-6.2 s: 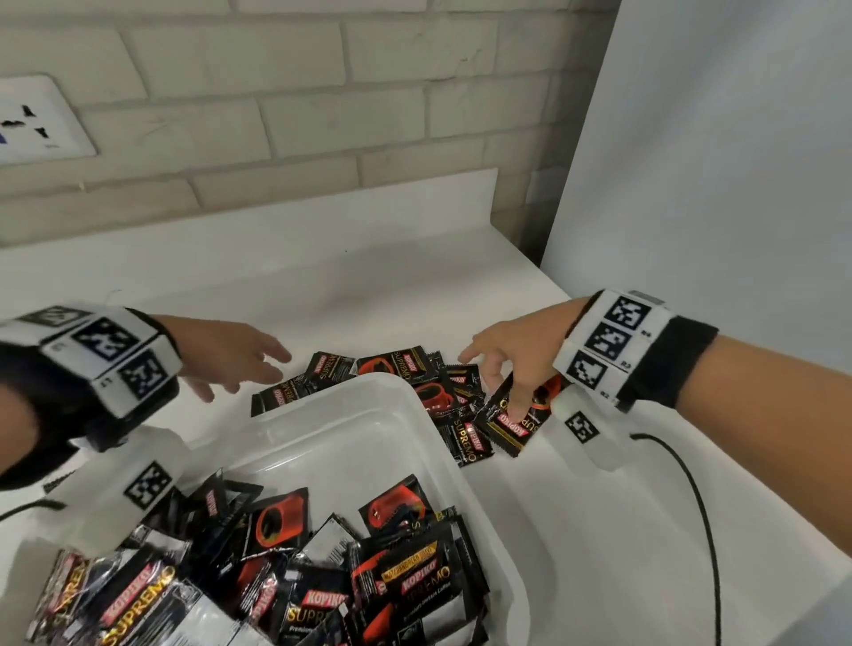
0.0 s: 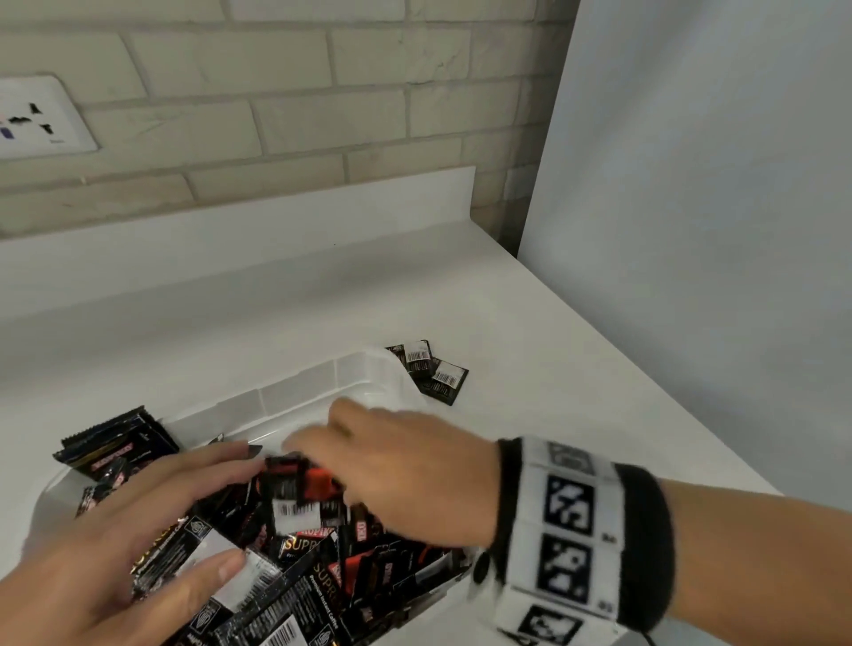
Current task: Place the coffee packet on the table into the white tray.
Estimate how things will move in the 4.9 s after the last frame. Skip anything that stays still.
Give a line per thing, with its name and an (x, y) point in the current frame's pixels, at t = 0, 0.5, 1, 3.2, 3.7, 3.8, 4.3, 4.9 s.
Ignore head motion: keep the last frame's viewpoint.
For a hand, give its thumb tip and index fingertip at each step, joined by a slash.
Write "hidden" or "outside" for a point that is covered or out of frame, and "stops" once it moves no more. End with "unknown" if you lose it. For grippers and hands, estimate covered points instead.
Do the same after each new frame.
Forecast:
pile of black coffee packets: (304, 495) (294, 569) (315, 542) (266, 522) stops
small bunch of black coffee packets: (433, 370) (433, 370) (433, 370) (438, 387) (384, 423) (358, 492) (316, 539) (316, 539)
right hand: (354, 474)/(279, 441) (320, 568)/(278, 513) (325, 559)/(311, 493) (437, 398)/(440, 377) (409, 434)/(397, 386) (380, 495)/(337, 459) (394, 576)/(333, 496) (359, 423)/(343, 393)

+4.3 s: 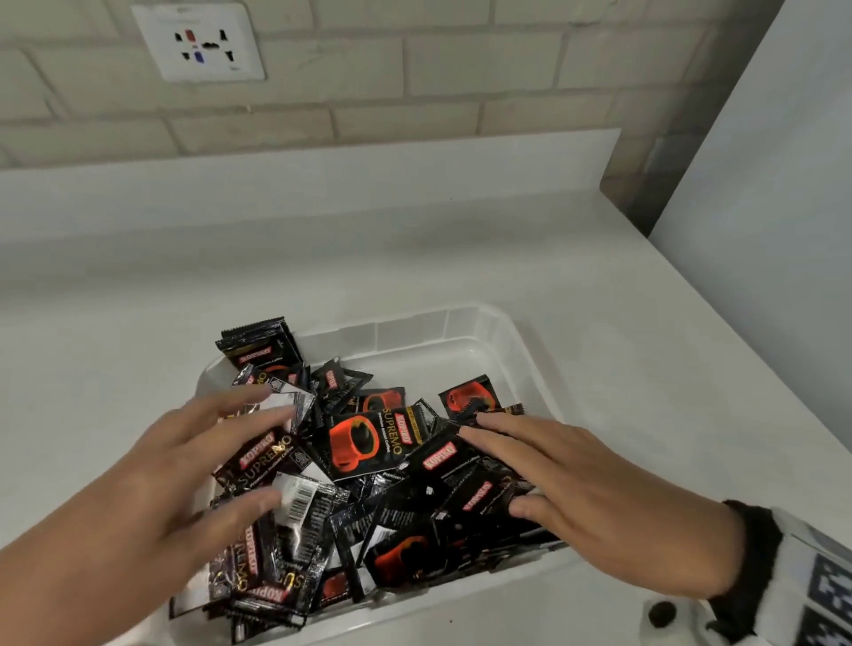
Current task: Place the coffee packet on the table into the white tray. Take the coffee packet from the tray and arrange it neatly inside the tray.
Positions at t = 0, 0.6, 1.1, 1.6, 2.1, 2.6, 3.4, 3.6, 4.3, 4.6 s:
small bunch of black coffee packets: (459, 473) (459, 473) (468, 463) (462, 448) hidden hidden hidden hidden hidden hidden
stack of black Kopiko coffee packets: hidden hidden hidden hidden (450, 462) (453, 418) (441, 389) (441, 429) (434, 344) (409, 320)
left hand: (280, 495)/(306, 399) (395, 377)/(417, 347) (422, 447)/(445, 425) (436, 405)/(452, 356) (434, 438)/(453, 366) (414, 386)/(444, 291) (453, 394)/(468, 328) (431, 422)/(473, 390) (421, 352)/(388, 236) (407, 325)/(363, 289)
right hand: (509, 522)/(460, 432) (483, 371)/(460, 341) (419, 437)/(435, 438) (479, 396)/(461, 352) (478, 488)/(467, 451) (470, 436)/(463, 419) (459, 417)/(428, 385) (460, 483)/(433, 425) (441, 400)/(428, 319) (406, 342)/(415, 277)

